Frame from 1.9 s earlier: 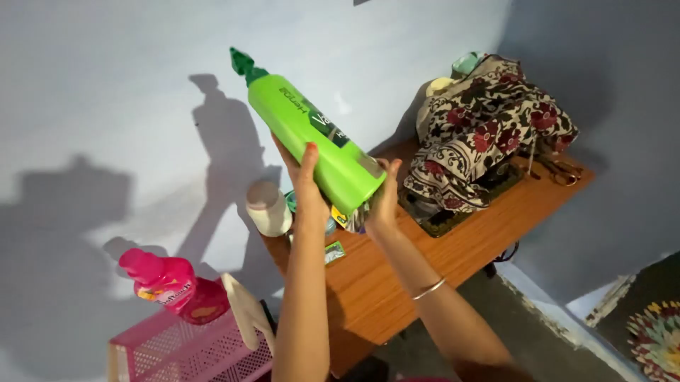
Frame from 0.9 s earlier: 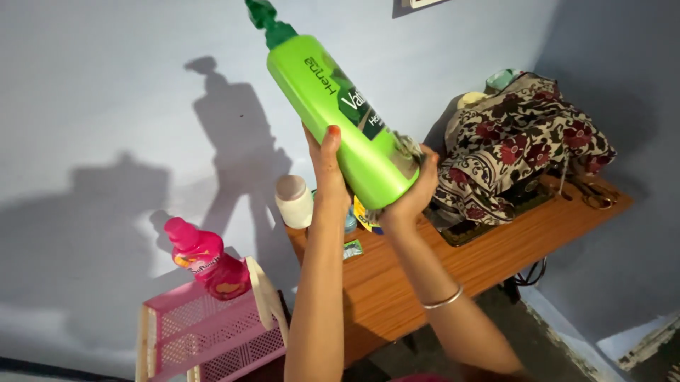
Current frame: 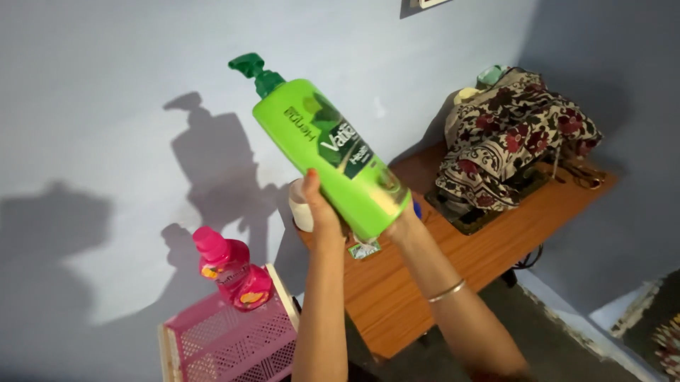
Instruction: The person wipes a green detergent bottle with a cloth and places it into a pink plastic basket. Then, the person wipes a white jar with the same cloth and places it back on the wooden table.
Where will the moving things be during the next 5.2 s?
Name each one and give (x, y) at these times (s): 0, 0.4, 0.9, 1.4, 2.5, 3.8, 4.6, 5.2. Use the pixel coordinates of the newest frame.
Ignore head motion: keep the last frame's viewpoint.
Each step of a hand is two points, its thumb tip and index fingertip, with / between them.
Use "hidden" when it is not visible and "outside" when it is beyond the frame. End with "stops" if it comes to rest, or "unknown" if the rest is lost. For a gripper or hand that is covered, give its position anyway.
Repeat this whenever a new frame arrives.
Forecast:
green pump bottle: (329, 157) (339, 193) (313, 218) (313, 205) (338, 247) (353, 269) (353, 265) (344, 247)
grey wiping cloth: (390, 179) (358, 196) (370, 274) (368, 258) (383, 304) (388, 235) (388, 273) (385, 260)
left hand: (313, 174)/(330, 165) (335, 202)/(325, 172) (302, 222)/(301, 195) (321, 206)/(314, 190) (353, 246)/(340, 220) (368, 269)/(354, 240) (338, 265)/(330, 259) (365, 266)/(358, 265)
right hand: (387, 174)/(369, 174) (354, 129)/(346, 136) (347, 234)/(347, 231) (337, 257)/(347, 215) (379, 263)/(368, 272) (413, 200)/(393, 208) (420, 254)/(398, 249) (413, 257)/(412, 240)

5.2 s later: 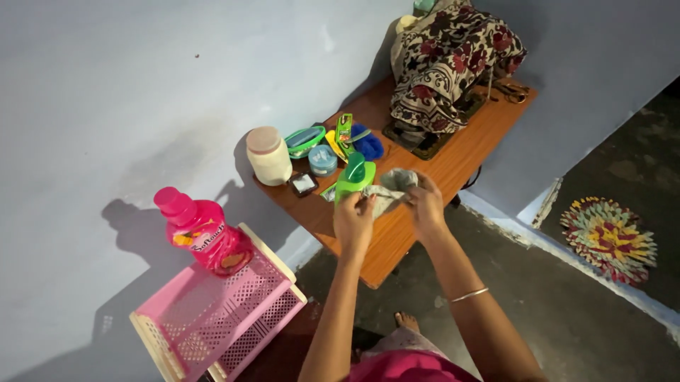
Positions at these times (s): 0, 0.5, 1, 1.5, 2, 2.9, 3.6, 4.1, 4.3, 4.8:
green pump bottle: (355, 180) (355, 180) (363, 178) (356, 186) (359, 186) (365, 192) (382, 194) (386, 197) (379, 201) (392, 179)
grey wiping cloth: (389, 189) (344, 203) (351, 166) (336, 200) (336, 190) (345, 223) (347, 225) (354, 231) (355, 237) (358, 208)
left hand: (374, 196)/(366, 197) (316, 180)/(318, 186) (360, 185)/(361, 171) (359, 214)/(346, 191) (358, 203)/(349, 178) (377, 200)/(352, 192) (355, 190)/(365, 187) (358, 212)/(356, 208) (363, 210)/(363, 208) (378, 190)/(372, 181)
right hand: (413, 182)/(408, 167) (369, 189)/(363, 180) (358, 184)/(357, 162) (360, 174)/(356, 160) (360, 167)/(357, 160) (356, 176)/(360, 169) (375, 175)/(375, 164) (385, 177)/(381, 166) (370, 188)/(366, 174) (392, 167)/(379, 156)

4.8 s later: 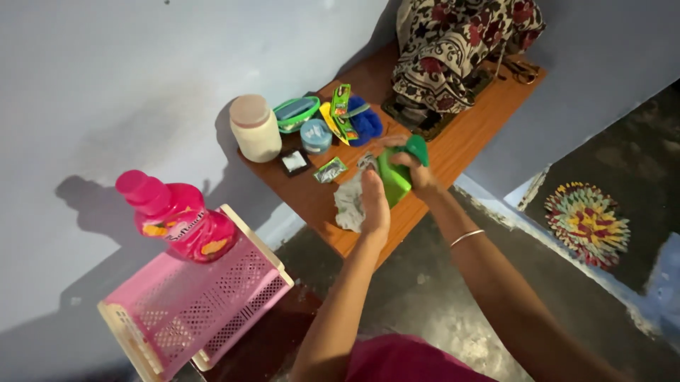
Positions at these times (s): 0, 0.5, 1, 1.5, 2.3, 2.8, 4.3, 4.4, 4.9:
green pump bottle: (394, 176) (386, 197) (415, 182) (415, 181) (425, 182) (433, 169) (426, 160) stops
grey wiping cloth: (352, 198) (345, 228) (364, 201) (342, 233) (353, 221) (366, 192) (382, 191) (385, 193) (384, 186)
left hand: (375, 180)/(367, 169) (346, 204)/(357, 208) (387, 170)/(383, 163) (353, 202)/(354, 204) (372, 190)/(363, 188) (367, 144)/(377, 145) (385, 162)/(397, 159) (382, 176)/(394, 171) (392, 161)/(401, 156)
right hand: (393, 160)/(379, 146) (385, 174)/(379, 156) (419, 161)/(394, 130) (425, 152)/(404, 136) (443, 155)/(421, 142) (438, 152)/(403, 132) (421, 130)/(434, 122) (423, 130)/(431, 123) (429, 136)/(433, 125)

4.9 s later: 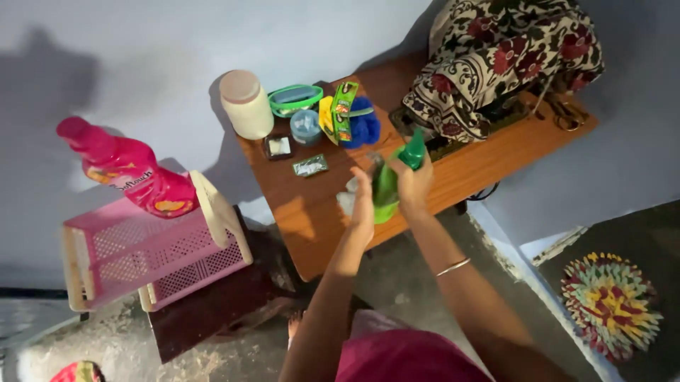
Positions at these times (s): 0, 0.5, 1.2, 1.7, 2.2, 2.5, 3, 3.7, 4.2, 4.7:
green pump bottle: (387, 189) (395, 183) (394, 181) (373, 191) (387, 187) (394, 177) (391, 178) (360, 171) (148, 245) (8, 254)
grey wiping cloth: (348, 196) (346, 200) (361, 180) (341, 203) (333, 202) (343, 223) (339, 215) (345, 214) stops
left hand: (357, 174)/(376, 170) (376, 187)/(370, 173) (394, 160)/(388, 143) (344, 204)/(345, 199) (335, 182)/(338, 182) (314, 176)/(347, 178) (295, 177)/(329, 173) (324, 178)/(289, 146) (150, 240)/(146, 200) (16, 241)/(2, 211)
right hand: (395, 160)/(406, 149) (412, 171)/(405, 144) (395, 166)/(395, 144) (375, 185)/(374, 152) (415, 159)/(420, 150) (443, 149)/(443, 141) (456, 152)/(453, 149) (390, 118)/(407, 80) (99, 205)/(100, 185) outside

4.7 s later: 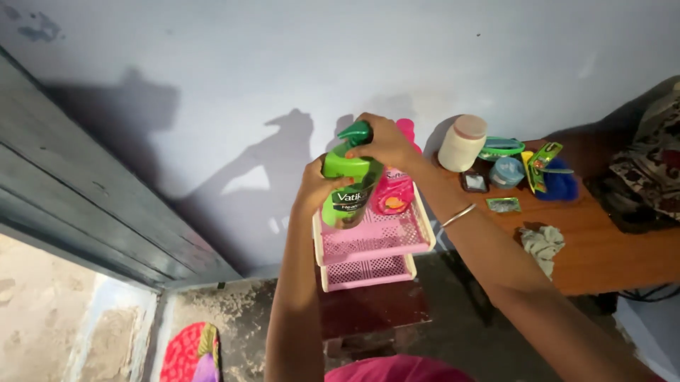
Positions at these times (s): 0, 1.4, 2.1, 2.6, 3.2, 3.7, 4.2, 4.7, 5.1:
green pump bottle: (350, 187) (341, 190) (340, 191) (339, 191) (328, 185) (321, 180) (326, 181) (324, 179) (326, 185)
pink detergent bottle: (395, 180) (395, 180) (380, 171) (381, 170) (384, 169) (371, 170) (359, 172) (352, 173) (350, 174)
left hand: (352, 180)/(344, 159) (353, 188)/(342, 156) (348, 185)/(335, 164) (346, 182)/(328, 165) (339, 176)/(310, 167) (338, 173)/(306, 175) (339, 167)/(307, 176) stops
right hand: (348, 157)/(353, 134) (391, 127)/(406, 96) (383, 169)/(386, 130) (382, 171)/(387, 137) (386, 175)/(388, 138) (364, 169)/(378, 140) (344, 154)/(375, 154) (334, 163)/(370, 153) (333, 169)/(360, 160)

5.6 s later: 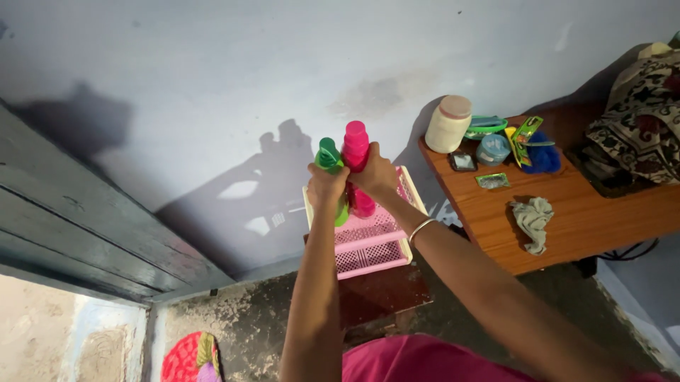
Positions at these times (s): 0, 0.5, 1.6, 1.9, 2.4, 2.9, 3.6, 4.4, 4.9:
green pump bottle: (334, 183) (341, 190) (388, 203) (396, 201) (396, 202) (355, 193) (327, 189) (325, 185) (332, 200)
pink detergent bottle: (358, 169) (386, 164) (386, 147) (389, 146) (388, 146) (389, 158) (367, 165) (369, 171) (369, 171)
left hand: (349, 170)/(314, 167) (348, 184)/(333, 158) (391, 205)/(384, 173) (398, 201)/(390, 176) (402, 205)/(378, 165) (360, 192)/(337, 165) (339, 181)/(312, 169) (337, 178)/(306, 173) (340, 198)/(306, 183)
right hand: (345, 174)/(368, 153) (397, 158)/(392, 139) (382, 158)/(387, 137) (385, 157)/(387, 135) (385, 156)/(390, 132) (396, 166)/(388, 131) (364, 173)/(374, 138) (375, 242)/(373, 239) (394, 252)/(383, 251)

